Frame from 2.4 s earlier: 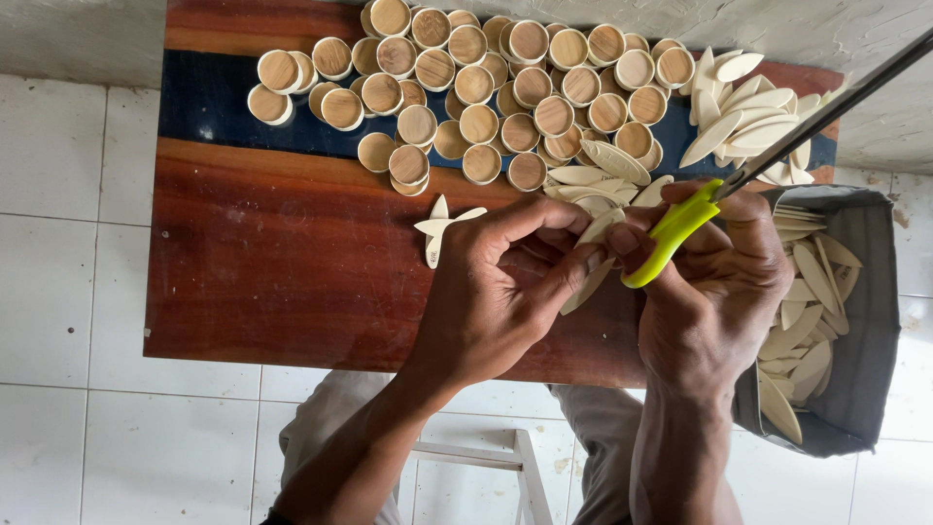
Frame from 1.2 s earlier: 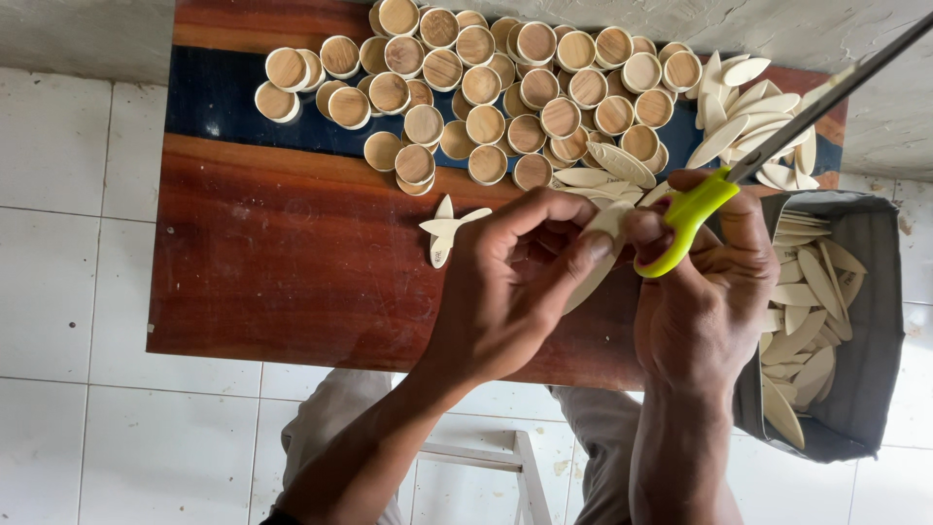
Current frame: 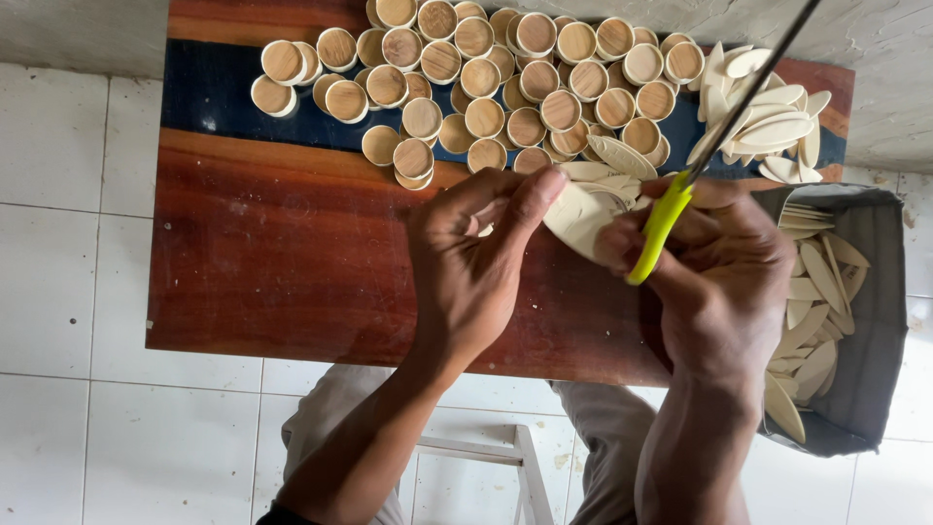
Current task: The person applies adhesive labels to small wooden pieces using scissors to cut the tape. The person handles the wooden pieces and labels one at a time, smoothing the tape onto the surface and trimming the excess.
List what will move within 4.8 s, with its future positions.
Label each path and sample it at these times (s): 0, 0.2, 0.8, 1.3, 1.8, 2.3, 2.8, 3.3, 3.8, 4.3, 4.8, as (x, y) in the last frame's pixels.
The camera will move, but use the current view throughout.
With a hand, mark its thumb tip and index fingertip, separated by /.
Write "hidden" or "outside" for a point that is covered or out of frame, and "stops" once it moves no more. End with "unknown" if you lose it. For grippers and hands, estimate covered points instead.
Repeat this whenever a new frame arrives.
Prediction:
scissors with yellow-green handles: (687, 179) (707, 148) (653, 145) (618, 144) (567, 184) (630, 204) (632, 191) stops
pale surfboard-shaped wooden piece: (586, 222) (631, 172) (624, 155) stops
surfboard-shaped wooden piece marked BALI: (447, 221) (447, 221) (447, 221) (447, 221) (447, 221) (466, 229) (480, 225) (513, 159) (544, 186) (544, 249) (566, 240)
roll of tape: hidden (600, 223) (600, 223) (600, 223) (600, 223) (600, 223) (603, 230) (610, 227) (685, 175) hidden hidden
left hand: (554, 182)/(557, 210) (500, 155)/(531, 120) (550, 210)/(524, 212) (579, 220)/(558, 157) (565, 199)/(567, 184) (441, 241)/(456, 213) (460, 236)/(467, 228) (530, 192)/(536, 174) (588, 205)/(586, 202) (629, 239)/(620, 192) (607, 244)/(622, 229)
right hand: (620, 238)/(647, 196) (649, 184)/(688, 154) (634, 181)/(642, 157) (577, 185)/(600, 178) (556, 223)/(561, 198) (645, 217)/(642, 206) (580, 254)/(594, 233) (597, 234)/(617, 237) (659, 222)/(629, 204) (632, 250)/(639, 220) (627, 251)/(657, 233)

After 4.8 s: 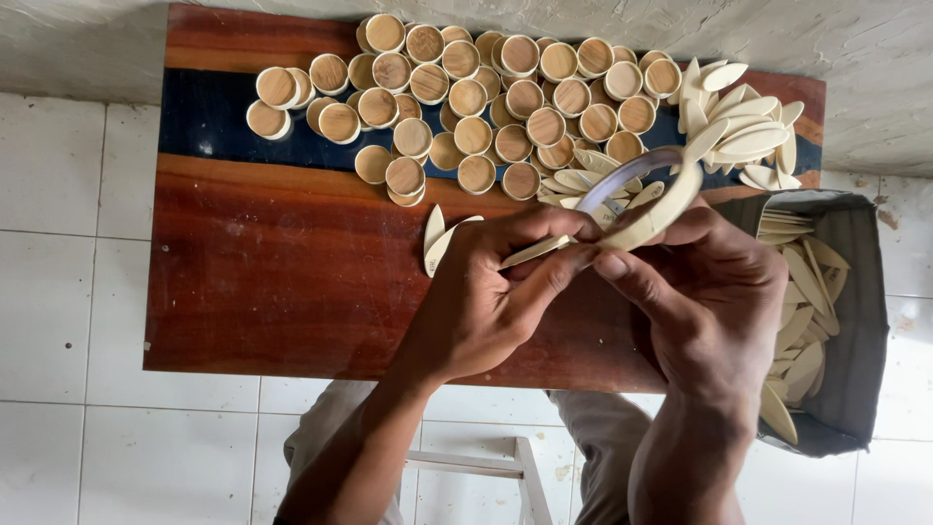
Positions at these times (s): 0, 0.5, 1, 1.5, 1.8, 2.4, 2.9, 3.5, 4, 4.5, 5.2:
surfboard-shaped wooden piece marked BALI: (534, 252) (510, 232) (526, 308) (524, 307) (513, 285) (538, 305) (507, 233) (496, 212) (501, 180) (550, 220) (570, 189)
roll of tape: (639, 200) (589, 237) (593, 175) (599, 155) (590, 163) (602, 165) (591, 209) (586, 280) (554, 228) (613, 215) (635, 225)
left hand: (585, 254)/(599, 239) (556, 235)/(567, 249) (606, 235)/(582, 200) (588, 234)/(575, 220) (575, 232)/(567, 220) (569, 218)/(568, 215) (566, 239)/(554, 245) (559, 239)/(546, 247) (502, 229)/(499, 192) (569, 228)/(572, 209) (525, 187)/(544, 166)
right hand: (606, 260)/(634, 242) (669, 257)/(642, 245) (632, 242)/(641, 236) (612, 241)/(619, 237) (606, 239)/(612, 233) (606, 234)/(607, 237) (581, 234)/(614, 233) (574, 258)/(568, 241) (587, 211)/(599, 219) (586, 219)/(637, 203) (601, 201)/(654, 200)

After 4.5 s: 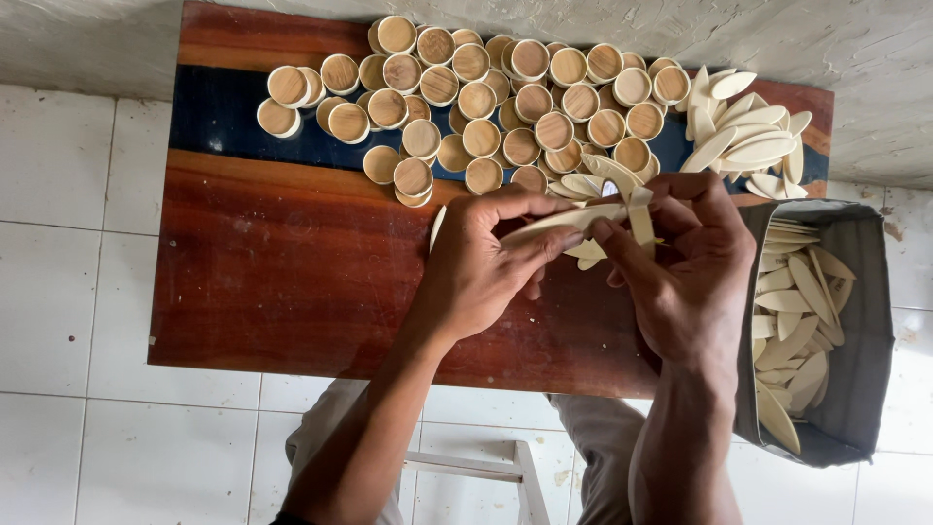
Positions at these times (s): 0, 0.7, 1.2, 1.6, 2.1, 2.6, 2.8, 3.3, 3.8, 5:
surfboard-shaped wooden piece marked BALI: (561, 223) (581, 193) (581, 199) (594, 205) (554, 272) (614, 221) (619, 219) (620, 219) (606, 213) (557, 218)
roll of tape: (631, 219) (650, 229) (662, 207) (677, 211) (625, 226) (663, 217) (664, 218) (667, 219) (669, 210) (641, 210)
left hand: (578, 232)/(581, 214) (537, 190)/(556, 170) (537, 206)/(557, 178) (534, 200)/(549, 194) (563, 222)/(579, 202) (581, 273)/(580, 228) (568, 268)/(586, 211) (558, 267)/(586, 203) (544, 210)/(548, 210) (555, 221)/(550, 204)
right hand: (595, 224)/(647, 208) (610, 206)/(664, 206) (644, 219)/(713, 196) (666, 214)/(744, 215) (593, 248)/(648, 214) (647, 206)/(718, 203) (655, 206)/(721, 202) (663, 211)/(731, 205) (625, 238)/(719, 216) (685, 193)/(675, 194)

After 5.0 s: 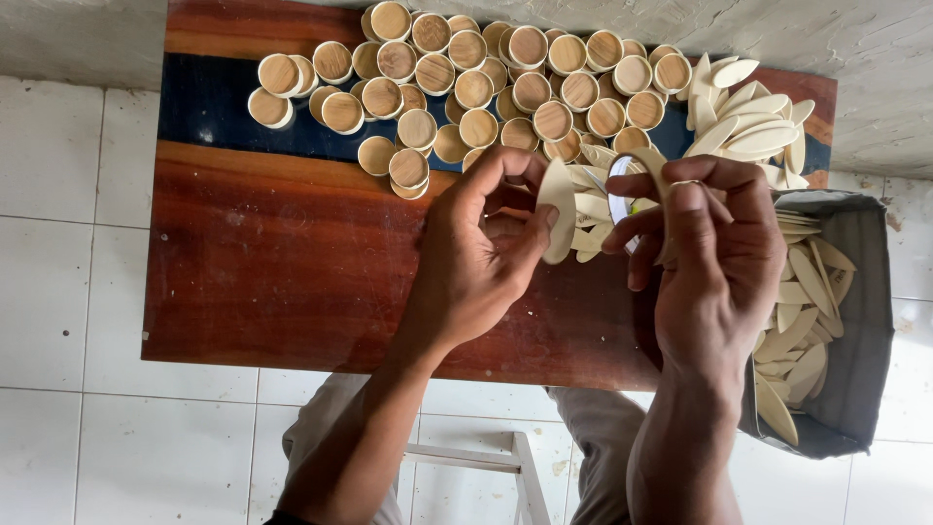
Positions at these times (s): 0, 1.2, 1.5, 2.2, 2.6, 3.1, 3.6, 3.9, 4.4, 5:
surfboard-shaped wooden piece marked BALI: (555, 210) (579, 178) (598, 191) (570, 204) (516, 206) (515, 223) (510, 223) (501, 212) (483, 189) (554, 204)
roll of tape: (641, 201) (613, 239) (583, 250) (584, 276) (593, 232) (586, 241) (578, 243) (561, 241) (587, 227) (603, 220)
left hand: (554, 213)/(548, 195) (542, 186)/(546, 158) (568, 200)/(578, 167) (572, 224)/(590, 188) (585, 222)/(575, 195) (579, 214)/(573, 221) (571, 208)/(567, 217) (565, 205)/(559, 216) (479, 169)/(517, 153) (550, 197)/(548, 191)
right hand: (687, 183)/(677, 185) (620, 201)/(615, 221) (605, 216)/(601, 234) (611, 227)/(589, 244) (633, 222)/(613, 212) (589, 226)/(599, 220) (575, 232)/(589, 228) (572, 237)/(560, 210) (606, 207)/(603, 229) (630, 195)/(629, 223)

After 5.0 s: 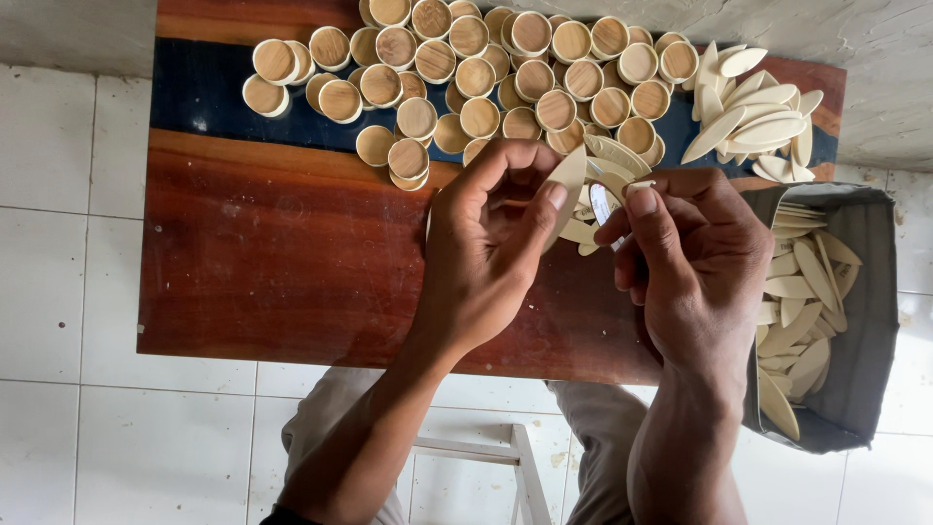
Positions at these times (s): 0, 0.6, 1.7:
surfboard-shaped wooden piece marked BALI: (563, 194) (589, 191) (594, 191)
roll of tape: (612, 211) (594, 235) (604, 248)
left hand: (559, 187)/(556, 181) (573, 193)/(579, 156) (583, 192)/(612, 151)
right hand: (641, 185)/(639, 214) (613, 220)/(610, 251) (612, 221)/(619, 245)

